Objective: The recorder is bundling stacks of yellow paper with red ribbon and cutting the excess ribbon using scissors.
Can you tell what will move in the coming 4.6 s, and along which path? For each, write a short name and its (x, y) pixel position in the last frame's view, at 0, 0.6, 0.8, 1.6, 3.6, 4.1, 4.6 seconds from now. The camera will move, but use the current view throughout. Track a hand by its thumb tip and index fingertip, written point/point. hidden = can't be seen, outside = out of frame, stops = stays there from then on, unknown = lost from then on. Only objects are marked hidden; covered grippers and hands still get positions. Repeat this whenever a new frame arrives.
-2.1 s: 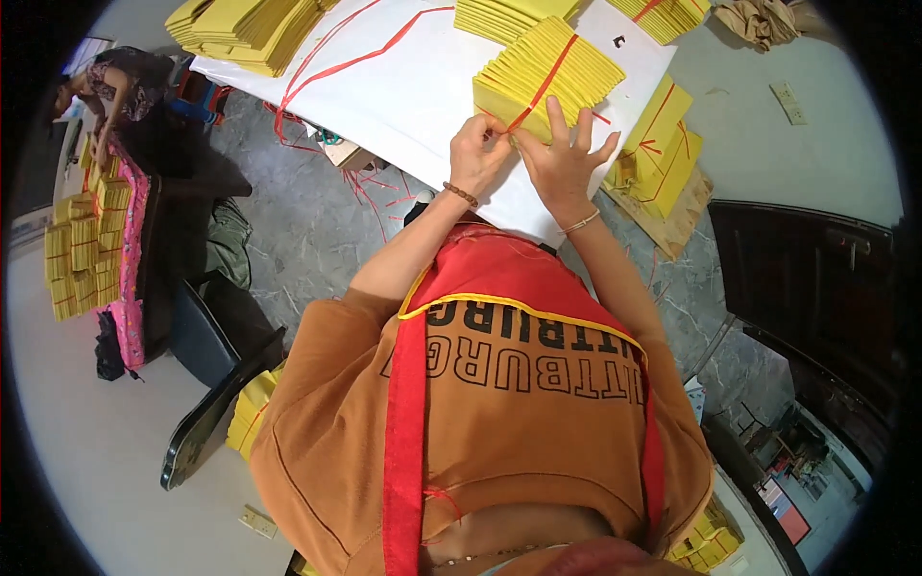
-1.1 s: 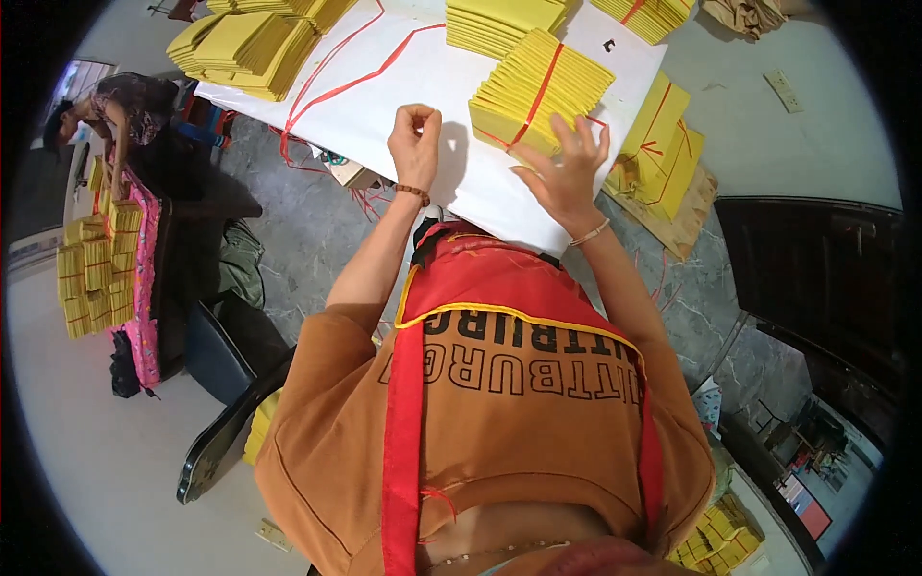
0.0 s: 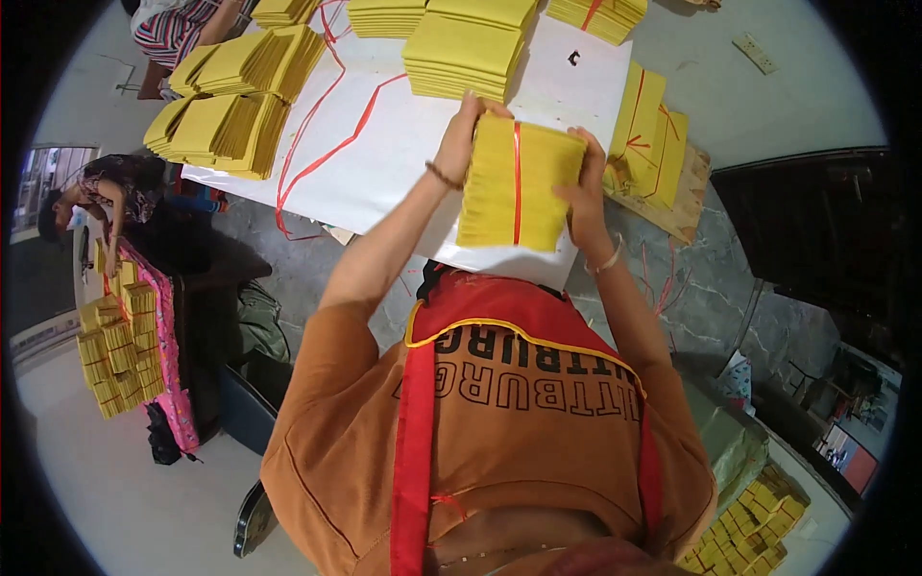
yellow paper bundle tied with red ribbon: (519, 184) (507, 186) (513, 186) (514, 186) (592, 39) (577, 16) (578, 22)
left hand: (468, 91)/(509, 116) (473, 130)/(496, 136) (451, 163)/(452, 157) (478, 229)/(472, 226) (562, 61)/(557, 51) (594, 71)/(559, 45) (487, 153)/(492, 144)
right hand: (556, 184)/(577, 130) (495, 255)/(517, 221) (510, 252)/(512, 223) (500, 237)/(492, 220) (640, 54)/(612, 48) (637, 47)/(614, 37) (600, 127)/(600, 128)

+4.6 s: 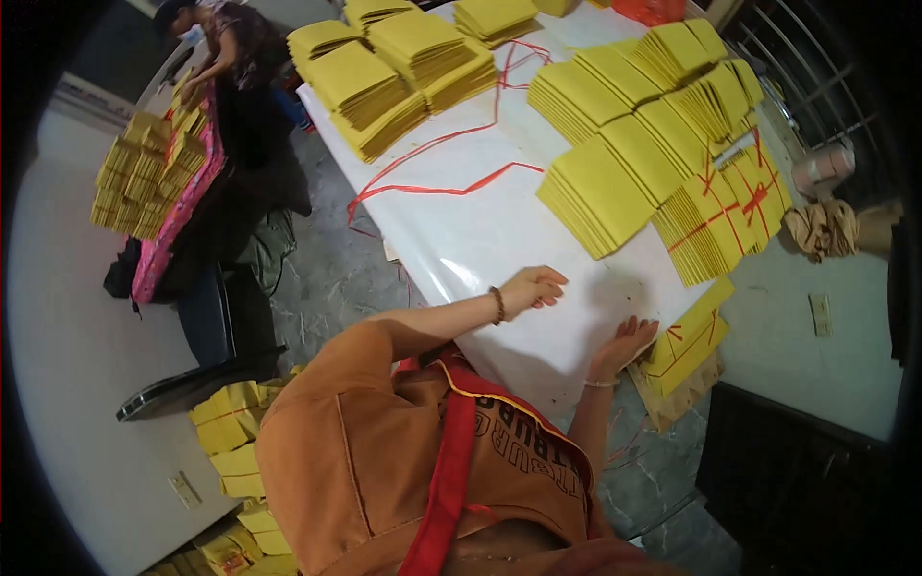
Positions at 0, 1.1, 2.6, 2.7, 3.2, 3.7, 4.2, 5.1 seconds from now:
stack of folded yellow paper: (595, 196) (600, 205) (553, 266) (543, 265) (550, 282) (535, 271) (555, 285) (549, 296)
left hand: (557, 288)/(565, 281) (584, 185)/(580, 191) (524, 302)/(516, 211) (517, 299)/(512, 206) (522, 310)/(530, 230) (529, 280)/(523, 273) (509, 306)/(529, 259) (505, 298)/(540, 243)
right hand: (654, 327)/(653, 322) (623, 223)/(615, 220) (543, 320)/(568, 295) (542, 330)/(584, 294) (538, 308)/(588, 272) (621, 317)/(610, 314) (545, 335)/(626, 328) (541, 335)/(590, 310)

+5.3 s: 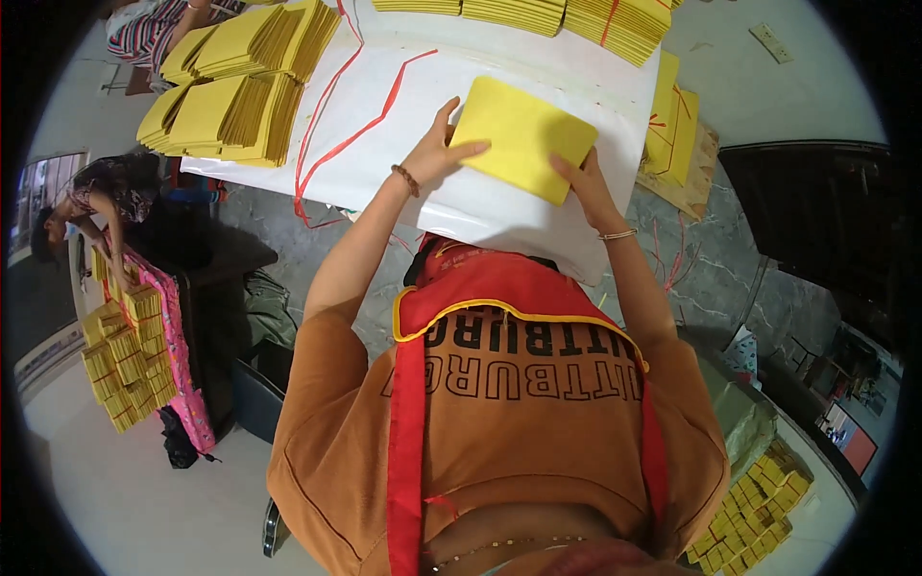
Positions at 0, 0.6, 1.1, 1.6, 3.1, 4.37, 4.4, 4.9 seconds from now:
stack of folded yellow paper: (523, 138) (518, 143) (512, 145) (508, 164) stops
stack of folded yellow paper: (219, 114) (219, 114) (219, 114) (237, 103) (404, 143) (541, 115) (541, 114) (531, 121)
left hand: (487, 150)/(461, 102) (501, 136)/(471, 125) (216, 101)/(205, 117) (221, 103)/(228, 105) (402, 208)/(368, 134) (494, 66)/(509, 75) (493, 66)/(509, 75) (487, 85)/(502, 94)
right hand: (547, 165)/(568, 132) (564, 144)/(558, 139) (581, 139)/(571, 144) unknown

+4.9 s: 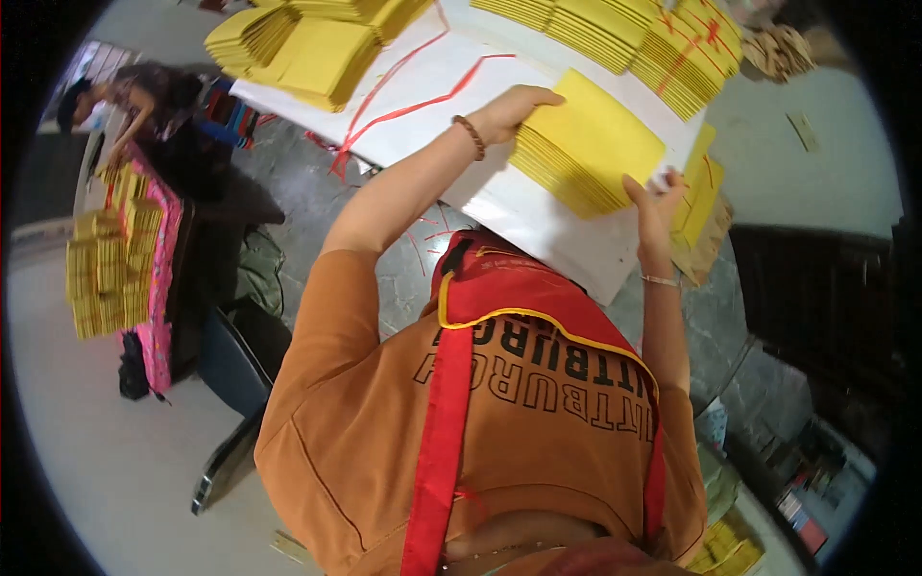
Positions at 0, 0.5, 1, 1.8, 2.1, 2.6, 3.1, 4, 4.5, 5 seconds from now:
short red ribbon: (426, 102) (433, 108) (538, 35) (415, 120) stops
long red ribbon: (403, 60) (403, 60) (403, 60) (403, 60) (392, 38) (624, 188) (610, 167) (603, 165) (598, 178) (547, 205)
left hand: (561, 95)/(569, 108) (430, 113)/(425, 112) (551, 77)/(549, 78) (419, 96)/(411, 95) (374, 53)/(371, 59) (604, 191)/(593, 188) (419, 290)/(422, 284) (514, 211)/(531, 186) (554, 218)/(566, 214) (409, 283)/(409, 289)
right hand: (634, 173)/(654, 166) (625, 179)/(598, 157) (622, 177)/(596, 144) (616, 145)/(604, 125) (608, 150)/(598, 127) (651, 130)/(609, 127) (658, 126)/(629, 135) (662, 123)/(626, 121) (638, 132)/(605, 136) (666, 131)/(643, 136)

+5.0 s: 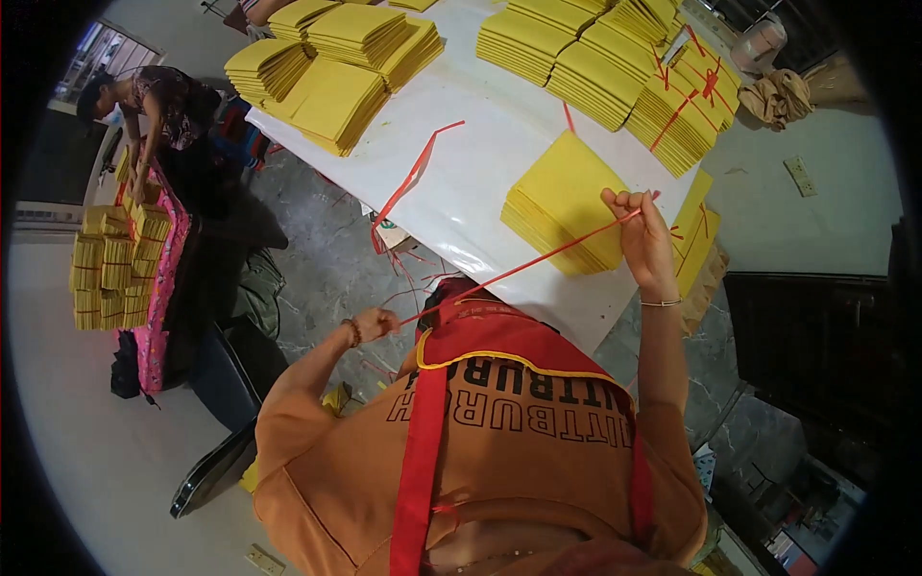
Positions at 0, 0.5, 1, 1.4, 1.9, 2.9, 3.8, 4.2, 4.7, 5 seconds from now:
stack of folded yellow paper: (550, 233) (550, 233) (550, 233) (550, 233) (550, 233) (550, 233) (551, 234) (540, 223) (580, 211) (601, 245)
stack of folded yellow paper: (573, 192) (573, 192) (573, 192) (573, 192) (573, 192) (573, 192) (576, 201) (591, 211) (592, 273) (615, 316)
long red ribbon: (533, 262) (597, 235) (611, 195) (616, 170) (620, 139) (629, 149) (582, 192) (562, 204) (549, 289) (557, 281)
left hand: (401, 323)/(400, 329) (521, 302)/(532, 285) (551, 227)/(555, 249) (550, 235)/(558, 253) (579, 176)/(589, 193) (587, 185)/(596, 201) (521, 248)/(523, 252) (521, 230)/(522, 233) (519, 228)/(542, 211) (537, 242)/(567, 229)
right hand: (652, 194)/(628, 200) (648, 182)/(614, 176) (639, 139)/(615, 141) (633, 114)/(621, 136) (660, 111)/(634, 112) (626, 123)/(608, 135) (593, 201)/(584, 199) (593, 240)/(588, 226) (623, 238)/(605, 226) (653, 244)/(628, 232)

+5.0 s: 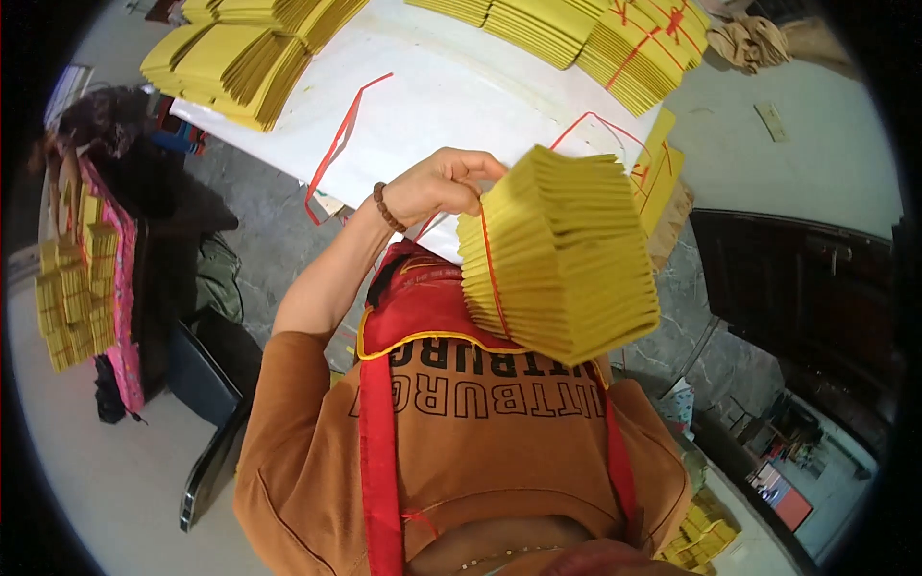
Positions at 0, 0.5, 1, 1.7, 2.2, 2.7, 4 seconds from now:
stack of folded yellow paper: (547, 209) (563, 264) (535, 272) (553, 239) (555, 235) (567, 245) (501, 176)
stack of folded yellow paper: (569, 288) (570, 341) (559, 349) (564, 334) (562, 322) (555, 308) (500, 125)
long red ribbon: (490, 266) (496, 284) (495, 249) (490, 269) (496, 272) (491, 260) (487, 155)
left hand: (475, 204)/(509, 186) (489, 205)/(537, 206) (571, 138)/(617, 125) (511, 186)/(527, 175) (507, 180)/(520, 179) (671, 266)/(675, 236) (448, 124)/(420, 109)
right hand: (612, 198)/(582, 185) (602, 168)/(582, 187) (517, 192)/(508, 221) (548, 171)/(517, 188) (547, 183)/(518, 195) (580, 200)/(545, 202) (636, 174)/(620, 173)

